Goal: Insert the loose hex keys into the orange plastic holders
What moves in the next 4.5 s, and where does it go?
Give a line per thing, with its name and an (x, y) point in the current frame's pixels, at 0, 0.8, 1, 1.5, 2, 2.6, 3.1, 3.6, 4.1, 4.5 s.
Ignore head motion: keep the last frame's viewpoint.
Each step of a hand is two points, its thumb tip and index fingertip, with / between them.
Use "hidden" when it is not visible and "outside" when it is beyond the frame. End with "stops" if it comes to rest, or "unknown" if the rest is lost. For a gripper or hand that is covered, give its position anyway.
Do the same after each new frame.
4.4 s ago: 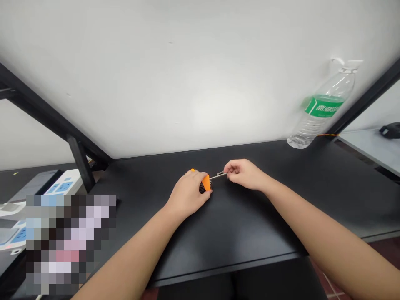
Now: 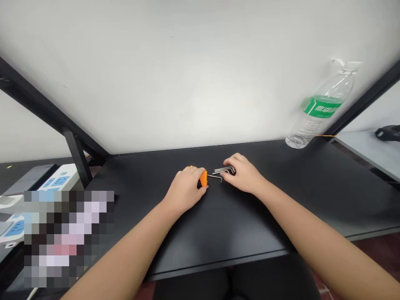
medium silver hex key: (214, 176) hidden hidden hidden hidden hidden (223, 173) hidden hidden hidden
left hand: (205, 185)/(207, 176) (211, 185)/(211, 175) (212, 184)/(211, 174) (212, 185)/(212, 175) (212, 186)/(213, 177) (210, 186)/(210, 180) (209, 185)/(207, 180) (210, 185)/(209, 180) (212, 186)/(213, 181) (212, 188)/(214, 182)
right hand: (223, 173)/(225, 169) (223, 174)/(219, 170) (219, 178)/(217, 172) (218, 181)/(217, 172) (217, 184)/(214, 177) (224, 184)/(218, 183) (227, 176)/(226, 172) (231, 174)/(225, 171) (218, 185)/(215, 184) (220, 188)/(218, 188)

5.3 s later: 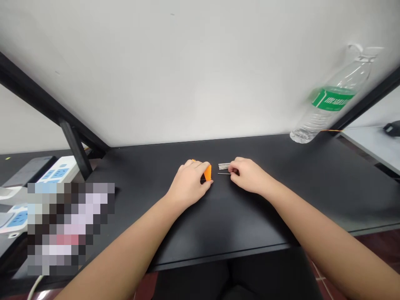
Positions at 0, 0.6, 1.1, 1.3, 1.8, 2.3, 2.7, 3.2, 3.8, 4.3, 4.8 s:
thin silver hex key: hidden hidden hidden hidden hidden (217, 178) (224, 173) hidden hidden hidden hidden
right hand: (234, 174)/(231, 176) (233, 169)/(226, 164) (230, 169)/(223, 163) (232, 168)/(224, 162) (227, 172)/(223, 172) (225, 181)/(224, 184) (234, 170)/(236, 173) (230, 169)/(225, 162) (231, 169)/(225, 163) (229, 169)/(225, 163) (241, 164)/(238, 162)

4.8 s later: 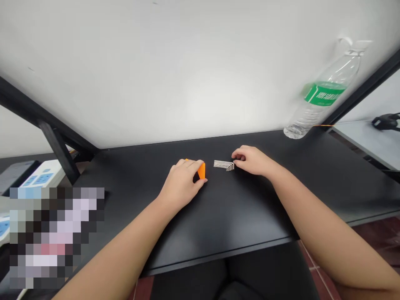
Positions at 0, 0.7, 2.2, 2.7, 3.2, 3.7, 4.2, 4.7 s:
largest silver hex key: (234, 160) (229, 152) (214, 166) (210, 163) (207, 163) (209, 164) hidden hidden
large silver hex key: (223, 162) (223, 162) hidden (228, 161) (219, 162) (215, 167) stops
left hand: (203, 178)/(205, 168) (206, 177)/(206, 169) (215, 184)/(214, 169) (211, 180)/(209, 166) (209, 179)/(207, 165) (211, 182)/(209, 168) (216, 185)/(215, 171) (214, 183)/(213, 170)
right hand: (235, 162)/(232, 160) (237, 156)/(232, 155) (227, 169)/(213, 165) (239, 164)/(237, 165) (231, 161)/(225, 165) (228, 164)/(220, 169) (220, 170)/(215, 169) (226, 164)/(220, 164)

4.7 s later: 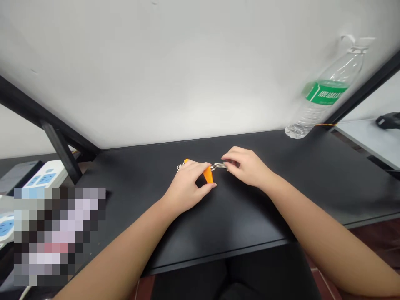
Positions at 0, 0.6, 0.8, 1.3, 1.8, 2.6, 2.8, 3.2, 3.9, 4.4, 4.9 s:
medium silver hex key: (221, 164) (224, 164) (237, 161) (215, 169) (213, 170) (211, 170) (210, 170) (208, 169) hidden hidden hidden
medium silver hex key: hidden hidden (221, 166) (221, 166) (221, 166) (221, 166) (221, 166) (232, 162) (214, 171) (214, 170) (210, 173)
left hand: (214, 183)/(213, 170) (212, 182)/(212, 168) (210, 180)/(211, 167) (209, 178)/(209, 165) (209, 179)/(209, 166) (211, 181)/(210, 167) (209, 180)/(209, 166) (209, 180)/(209, 166) (210, 178)/(209, 163) (210, 177)/(208, 162) (211, 181)/(211, 167)
right hand: (226, 164)/(221, 163) (234, 165)/(234, 166) (245, 166)/(244, 166) (226, 167)/(220, 172) (227, 170)/(217, 174) (227, 165)/(226, 166) (229, 165)/(228, 167) (240, 167)/(239, 168) (224, 168)/(218, 174) (225, 167)/(219, 173) (227, 170)/(222, 169)

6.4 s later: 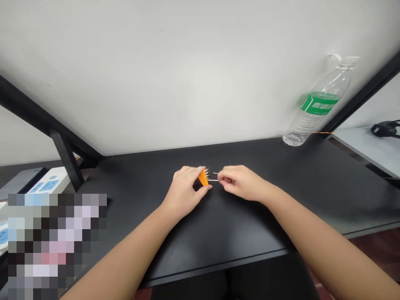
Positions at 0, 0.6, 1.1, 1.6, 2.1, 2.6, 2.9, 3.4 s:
thin silver hex key: (216, 173) (216, 173) (216, 173) (218, 174) (220, 174) (218, 174) (213, 183) (213, 183)
left hand: (208, 185)/(207, 170) (210, 188)/(209, 175) (212, 191)/(212, 176) (212, 188)/(211, 174) (208, 186)/(208, 173) stops
right hand: (225, 181)/(225, 186) (223, 184)/(225, 189) (219, 184)/(217, 189) (217, 182)/(216, 187) (230, 172)/(227, 176) (234, 183)/(233, 185) (225, 184)/(225, 188) (224, 183)/(225, 189)

